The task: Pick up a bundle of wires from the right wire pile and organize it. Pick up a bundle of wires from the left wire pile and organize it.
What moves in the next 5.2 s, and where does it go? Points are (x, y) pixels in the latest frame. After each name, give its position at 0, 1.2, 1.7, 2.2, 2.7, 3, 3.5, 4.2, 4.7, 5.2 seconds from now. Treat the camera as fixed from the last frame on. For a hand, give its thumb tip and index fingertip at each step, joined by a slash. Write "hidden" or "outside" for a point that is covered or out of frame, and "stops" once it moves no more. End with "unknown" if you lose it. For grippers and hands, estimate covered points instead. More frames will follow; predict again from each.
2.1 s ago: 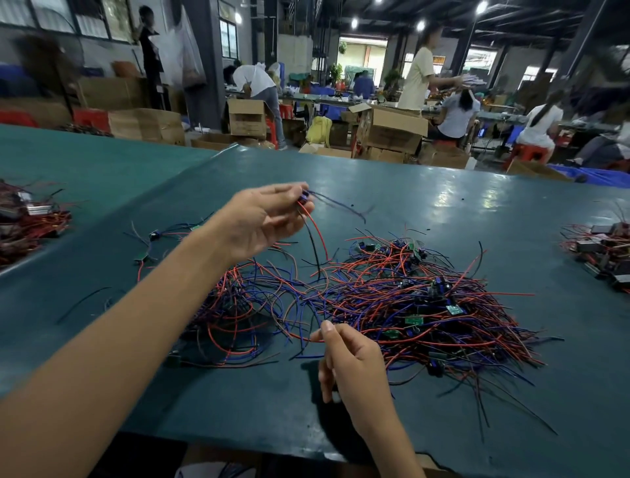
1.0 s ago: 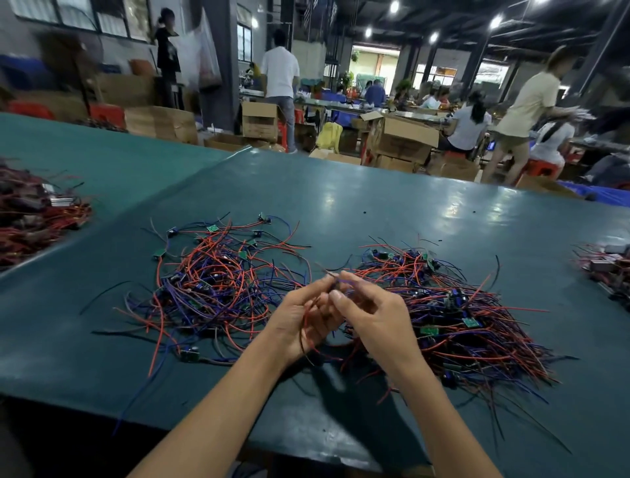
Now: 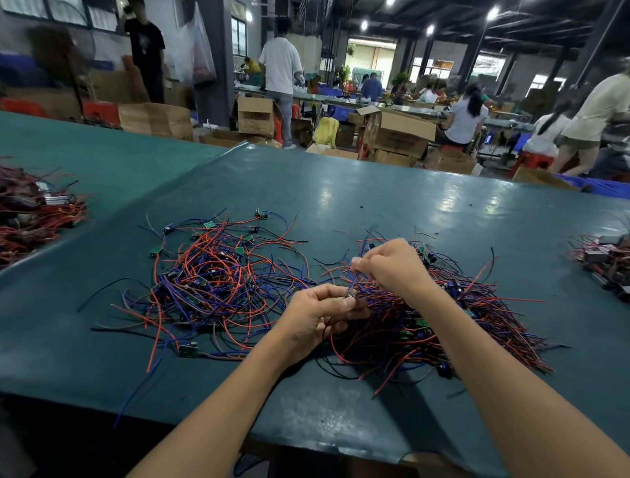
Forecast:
small circuit board with red, blue and black wires: (350, 293) (329, 277) (329, 283) (327, 291) (311, 268) (310, 267) (296, 269) (309, 269) (317, 277) (345, 285)
left hand: (357, 301)/(354, 293) (329, 270)/(341, 269) (328, 276)/(335, 277) (328, 281)/(332, 283) (313, 270)/(328, 262) (312, 273)/(330, 257) (307, 279)/(335, 268) (309, 264)/(323, 260) (318, 264)/(331, 270) (340, 275)/(345, 269)
right hand: (353, 259)/(369, 273) (327, 288)/(332, 315) (323, 302)/(320, 316) (335, 342)/(339, 367) (353, 349)/(346, 363) (360, 345)/(350, 357) (372, 337)/(354, 354) (370, 339)/(353, 356) (376, 338)/(356, 349) (354, 302)/(347, 318)

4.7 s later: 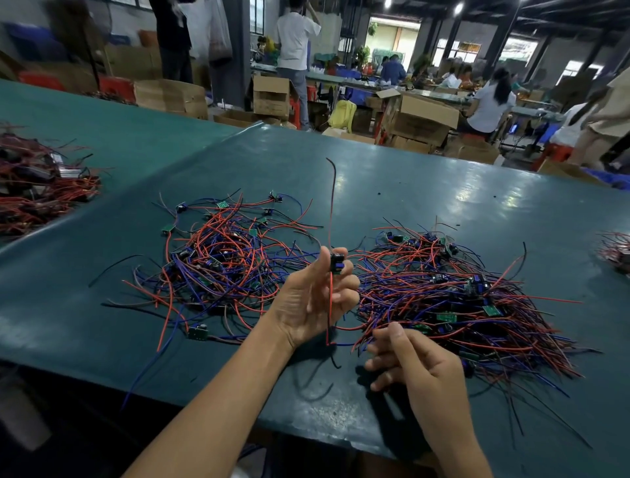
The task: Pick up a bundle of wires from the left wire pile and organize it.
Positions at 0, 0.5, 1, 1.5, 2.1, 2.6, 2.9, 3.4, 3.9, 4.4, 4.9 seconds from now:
small circuit board with red, blue and black wires: (336, 263) (364, 273) (458, 268) (479, 276) hidden hidden hidden hidden hidden hidden hidden
small circuit board with red, blue and black wires: hidden hidden hidden hidden hidden hidden (239, 223) (291, 161) (332, 261) (344, 274) (353, 275)
left hand: (337, 249)/(350, 256) (359, 262)/(365, 256) (386, 251)/(383, 255) (399, 280)/(395, 286) (281, 234)/(282, 236) (213, 270)/(222, 256) (230, 223)/(232, 215) (294, 162)/(301, 148) (335, 251)/(340, 251) (347, 265)/(347, 261) (357, 277)/(356, 262)
right hand: (395, 331)/(372, 340) (373, 291)/(366, 308) (514, 282)/(514, 291) (527, 287)/(526, 290) (420, 339)/(411, 310) (393, 351)/(384, 346) (396, 351)/(389, 344) (387, 298)/(379, 291) (356, 286)/(353, 273) (349, 278)/(350, 260) (355, 264)/(357, 252)

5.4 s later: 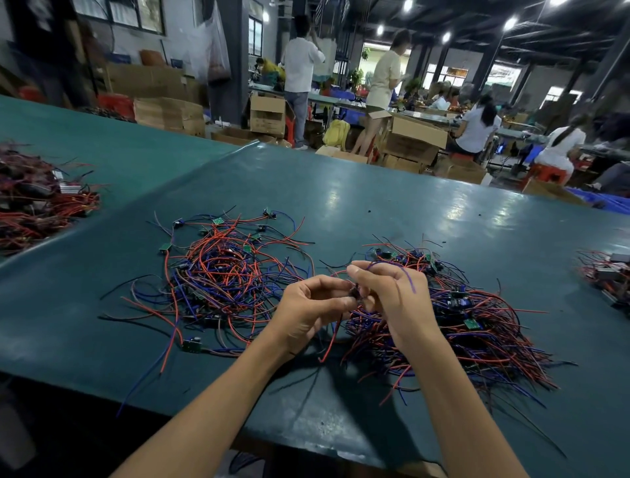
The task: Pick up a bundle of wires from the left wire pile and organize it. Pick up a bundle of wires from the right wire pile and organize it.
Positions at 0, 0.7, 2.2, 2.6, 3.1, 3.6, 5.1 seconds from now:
small circuit board with red, blue and black wires: (353, 293) (344, 300) (350, 311) (354, 313) (352, 309) (330, 285) (335, 273)
left hand: (352, 305)/(350, 288) (347, 286)/(359, 291) (353, 308)/(352, 309) (360, 310)/(356, 312) (356, 302)/(357, 302) (328, 268)/(338, 275) (342, 284)/(350, 293)
right hand: (353, 268)/(353, 274) (345, 274)/(351, 291) (367, 244)/(369, 254) (377, 230)/(378, 241) (381, 210)/(368, 233) (332, 295)/(329, 308) (339, 299)/(330, 320)

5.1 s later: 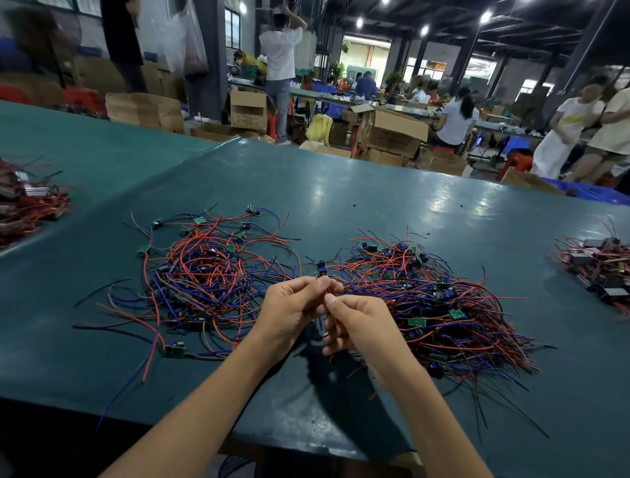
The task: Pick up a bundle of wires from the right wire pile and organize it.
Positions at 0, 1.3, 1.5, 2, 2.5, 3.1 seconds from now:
small circuit board with red, blue and black wires: (322, 270) (328, 267) (336, 272) (359, 274) (361, 274) (365, 286)
left hand: (329, 281)/(338, 290) (332, 281)/(341, 290) (339, 290)/(344, 298) (345, 299)/(360, 309) (346, 302)/(360, 311) (358, 315)/(347, 314)
right hand: (326, 296)/(318, 318) (333, 253)/(334, 277) (334, 259)/(326, 276) (366, 262)/(344, 266) (371, 259)/(350, 260) (383, 263)/(366, 265)

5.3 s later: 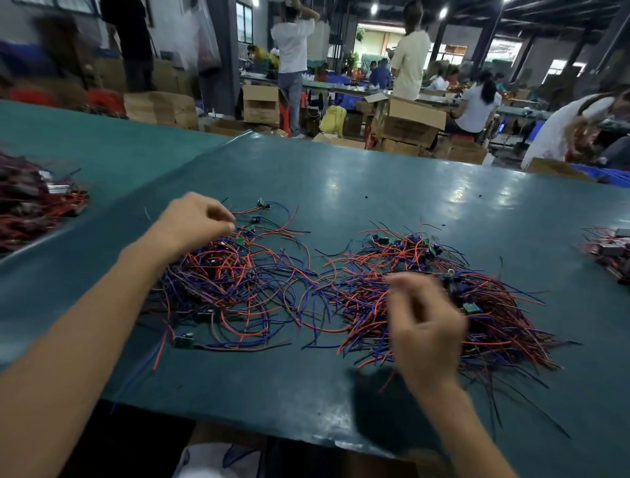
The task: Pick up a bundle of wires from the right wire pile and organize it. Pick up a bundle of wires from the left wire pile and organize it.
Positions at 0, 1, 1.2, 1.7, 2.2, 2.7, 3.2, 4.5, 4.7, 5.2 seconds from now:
small circuit board with red, blue and black wires: hidden hidden hidden hidden (241, 205) (272, 140) (329, 263) (322, 269) (328, 268) (336, 273)
left hand: (232, 225)/(232, 222) (212, 266)/(211, 262) (201, 262)/(201, 263) (215, 255)/(222, 257) (245, 209)/(239, 205) (265, 137)/(271, 150) (328, 264)/(337, 266) (325, 261)/(312, 258) (333, 264)/(323, 263) (336, 261)/(346, 286)
right hand: (404, 284)/(395, 275) (350, 329)/(339, 323) (349, 328)/(340, 323) (346, 330)/(337, 327) (344, 330)/(334, 327) (344, 330)/(334, 325) (358, 298)/(350, 283) (315, 278)/(311, 274) (328, 267)/(319, 265) (344, 258)/(330, 259)

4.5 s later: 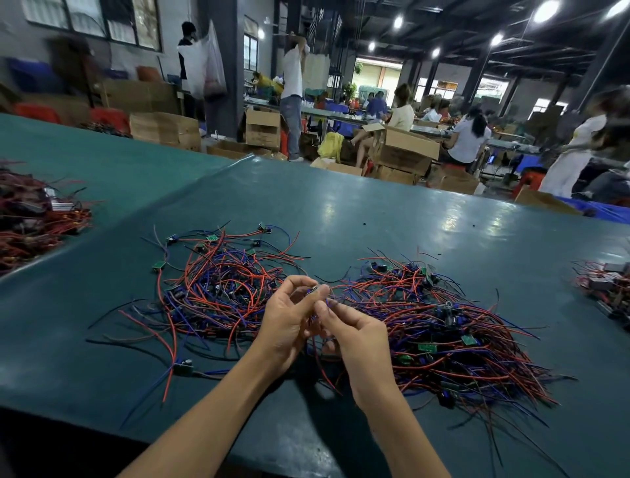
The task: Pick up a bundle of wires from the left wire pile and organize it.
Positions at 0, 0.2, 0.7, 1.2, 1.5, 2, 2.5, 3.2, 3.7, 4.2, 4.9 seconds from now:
small circuit board with red, blue and black wires: (324, 298) (330, 297) (338, 302) (339, 299) (342, 297) (328, 294) (332, 301) (335, 305) (336, 312) (337, 338) (341, 346)
left hand: (327, 289)/(314, 286) (335, 293)/(325, 291) (338, 290)/(347, 315) (349, 316)/(337, 307) (340, 300)/(341, 307) (325, 282)/(341, 296) (331, 297)/(344, 312) (333, 304)/(345, 311) (337, 304)/(339, 317) (347, 314)/(351, 330) (352, 321)/(355, 337)
right hand: (317, 306)/(312, 302) (330, 296)/(321, 293) (346, 287)/(332, 287) (343, 281)/(338, 299) (346, 280)/(334, 284) (338, 280)/(324, 284) (332, 285)/(320, 293) (338, 288)/(325, 298) (363, 262)/(351, 270) (377, 258)/(375, 273) (392, 254)/(388, 260)

